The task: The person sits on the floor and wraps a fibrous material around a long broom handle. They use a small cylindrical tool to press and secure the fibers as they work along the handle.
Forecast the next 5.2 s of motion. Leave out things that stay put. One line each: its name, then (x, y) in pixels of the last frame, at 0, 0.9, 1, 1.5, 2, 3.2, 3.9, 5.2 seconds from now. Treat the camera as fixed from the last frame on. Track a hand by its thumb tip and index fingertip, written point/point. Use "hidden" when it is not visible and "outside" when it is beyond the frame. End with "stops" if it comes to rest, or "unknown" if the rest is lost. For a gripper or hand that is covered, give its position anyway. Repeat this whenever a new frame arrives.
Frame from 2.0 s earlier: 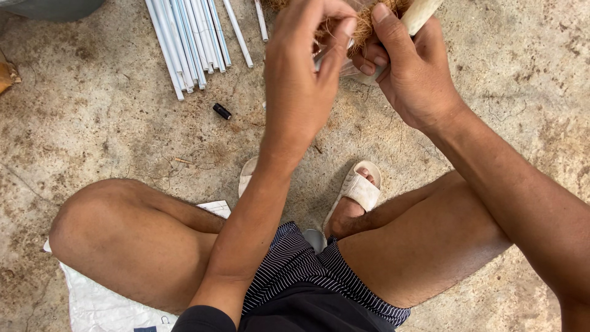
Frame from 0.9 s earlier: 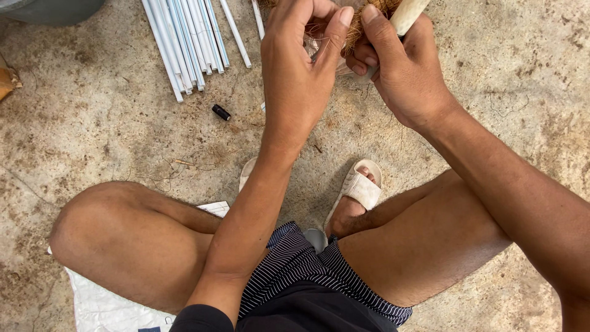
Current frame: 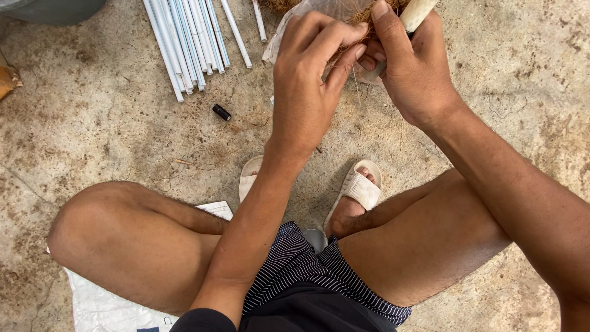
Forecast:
white pole wrapped in brown coconut fiber: (366, 22) (341, 43) (340, 44) (348, 49) (351, 49) (368, 44) (372, 57) (411, 48)
cream spool tube with black thread: (411, 20) (400, 38) (401, 39) (408, 36) (411, 32) (423, 31) (419, 48) (487, 25)
left hand: (366, 48)/(364, 37) (327, 37)/(327, 29) (324, 35)/(327, 23) (334, 40)/(340, 36) (320, 42)/(330, 44) (361, 37)/(361, 32) (245, 62)/(243, 65) (320, 68)/(317, 59)
right hand: (376, 10)/(370, 49) (369, 20)/(362, 54) (367, 22)/(362, 58) (380, 22)/(367, 45) (383, 15)/(371, 42) (398, 11)/(375, 38) (419, 7)/(407, 41) (462, 5)/(434, 31)

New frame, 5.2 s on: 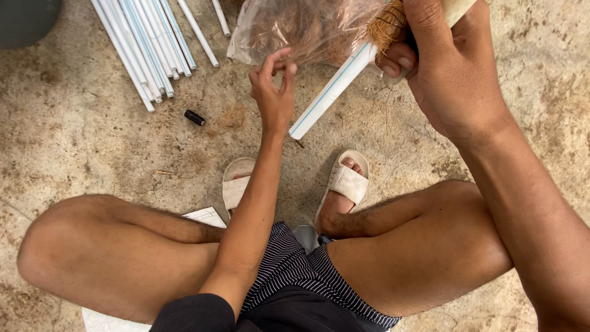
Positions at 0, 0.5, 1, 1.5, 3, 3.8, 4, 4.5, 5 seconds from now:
white pole wrapped in brown coconut fiber: (367, 51) (354, 55) (351, 41) (347, 25) hidden (384, 157) (362, 156) (296, 111) (259, 13)
cream spool tube with black thread: (450, 17) (432, 12) (387, 22) (363, 49) (392, 55) (400, 76) (404, 86) (335, 115) (346, 44)
left hand: (295, 66)/(291, 56) (262, 46)/(262, 35) (345, 39)/(334, 27) (341, 29)/(328, 23) (337, 23)/(328, 35) (292, 184)/(265, 128) (300, 185)/(268, 141) (286, 142)/(264, 100) (249, 65)/(236, 30)
right hand: outside/(391, 28) outside/(387, 31) (345, 2)/(335, 38) outside/(331, 40) (323, 61)/(340, 58) (334, 83)/(338, 63) (301, 131)/(305, 94) (291, 173)/(275, 115) (271, 27)/(313, 93)

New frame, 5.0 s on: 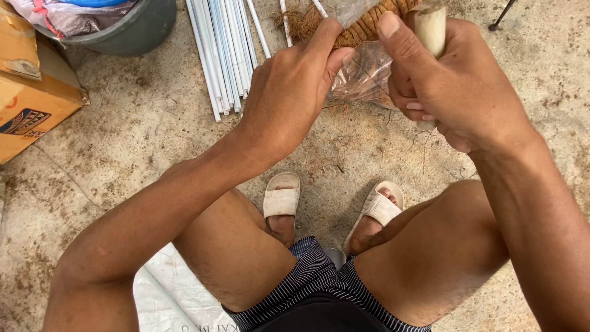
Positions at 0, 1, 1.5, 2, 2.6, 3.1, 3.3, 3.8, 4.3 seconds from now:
white pole wrapped in brown coconut fiber: (361, 28) (381, 23) (379, 50) (455, 107) (459, 109) (469, 99) (472, 96) (476, 80) (476, 112)
cream spool tube with black thread: (429, 41) (440, 50) (454, 54) hidden hidden hidden hidden hidden (573, 101)
loose strand of brown coconut fiber: hidden hidden hidden (334, 108) (334, 108) (334, 108) (339, 108) (363, 84) (437, 69)
left hand: (347, 60)/(339, 39) (366, 54)/(368, 23) (375, 72)/(370, 40) (299, 77)/(290, 85) (287, 133)/(289, 133) (338, 131)/(341, 115) (335, 127)/(337, 111) (361, 85)/(352, 75) (427, 76)/(423, 48)
right hand: (384, 26)/(395, 77) (413, 31)/(417, 79) (406, 28)/(417, 75) (514, 88)/(512, 143) (512, 85)/(529, 139) (525, 76)/(539, 136) (526, 70)/(537, 129) (531, 56)/(527, 115) (520, 89)/(516, 140)

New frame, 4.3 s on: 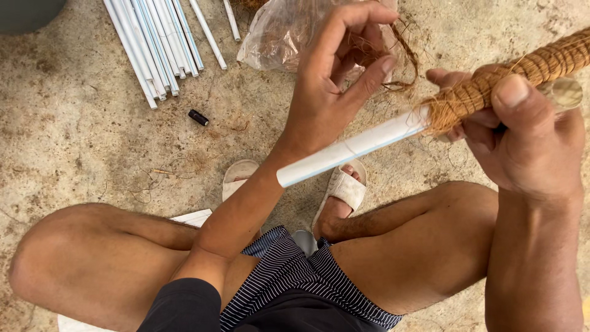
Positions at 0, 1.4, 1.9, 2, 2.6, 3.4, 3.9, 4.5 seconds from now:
white pole wrapped in brown coconut fiber: (452, 105) (448, 110) (428, 110) (426, 112) (421, 113) (425, 108) stops
cream spool tube with black thread: (560, 94) (546, 99) (511, 103) (506, 105) (503, 106) (509, 104) (508, 101) (513, 103)
loose strand of brown coconut fiber: (407, 57) (437, 59) (423, 58) (418, 58) (416, 53) stops
left hand: (395, 62)/(389, 28) outside/(260, 20) outside/(277, 31) outside/(279, 28) outside/(280, 1) (293, 12)/(313, 5) (274, 3)/(288, 37) (273, 4)/(288, 31)
right hand: (504, 82)/(493, 135) (492, 88)/(481, 120) (447, 92)/(475, 136) (444, 94)/(464, 133) (440, 96)/(445, 114) (445, 91)/(445, 108) (446, 87)/(463, 133) (449, 87)/(443, 99)

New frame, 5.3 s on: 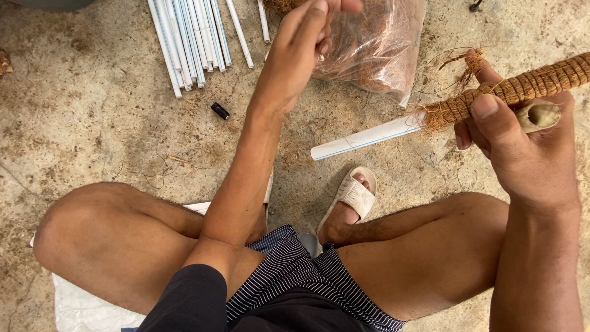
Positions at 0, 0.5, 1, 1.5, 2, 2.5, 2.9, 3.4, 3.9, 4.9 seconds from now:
white pole wrapped in brown coconut fiber: (454, 110) (452, 112) (453, 110) (452, 108) (451, 96) (473, 81) (492, 76) (499, 62) (497, 145) (434, 79)
cream spool tube with black thread: (537, 117) (533, 119) (532, 117) (537, 116) (516, 112) (497, 107) (517, 105) (516, 96) (534, 187) (463, 111)
loose strand of brown coconut fiber: (467, 63) (463, 64) (461, 63) (466, 59) (474, 58) (456, 58) (459, 57) (464, 54) (504, 50) hidden
left hand: (319, 7)/(343, 17) (318, 5)/(334, 18) (313, 7)/(334, 24) (317, 13)/(338, 9) (384, 41)/(389, 40) (444, 100)/(429, 92) (442, 96)/(437, 89) (438, 92)/(426, 87) (422, 92)/(410, 93) (411, 79)/(398, 82)
right hand: (482, 97)/(478, 125) (480, 98)/(472, 116) (476, 96)/(471, 118) (479, 94)/(472, 109) (467, 91)/(476, 135) (447, 87)/(454, 134) (478, 79)/(481, 138) (483, 69)/(478, 116) (490, 150)/(460, 154) (448, 61)/(441, 109)

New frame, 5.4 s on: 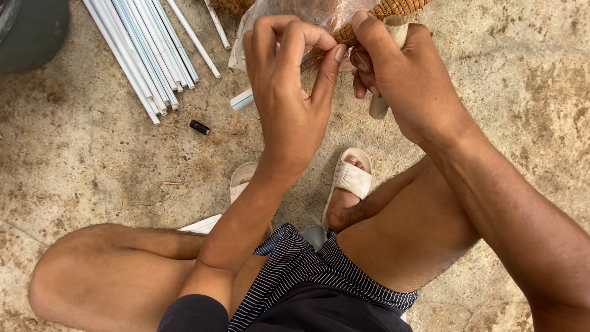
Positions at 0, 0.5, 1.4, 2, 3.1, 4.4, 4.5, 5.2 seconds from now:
white pole wrapped in brown coconut fiber: (348, 35) (348, 29) (344, 34) (410, 62) (439, 172) (432, 45) (428, 54) (385, 50)
cream spool tube with black thread: (387, 66) (391, 57) (382, 78) (437, 125) (421, 104) (432, 100) (431, 102) (427, 106)
left hand: (343, 45)/(331, 45) (337, 50)/(333, 36) (341, 49)/(331, 35) (362, 90)/(353, 75) (344, 119)/(357, 127) (372, 112)/(373, 62) (356, 90)/(386, 87) (365, 78)/(370, 108)
right hand: (363, 24)/(362, 69) (354, 36)/(359, 72) (354, 85)/(358, 101) (407, 131)/(413, 125) (384, 120)/(382, 129) (397, 80)/(400, 109) (393, 82)/(403, 116) (439, 47)/(413, 51)

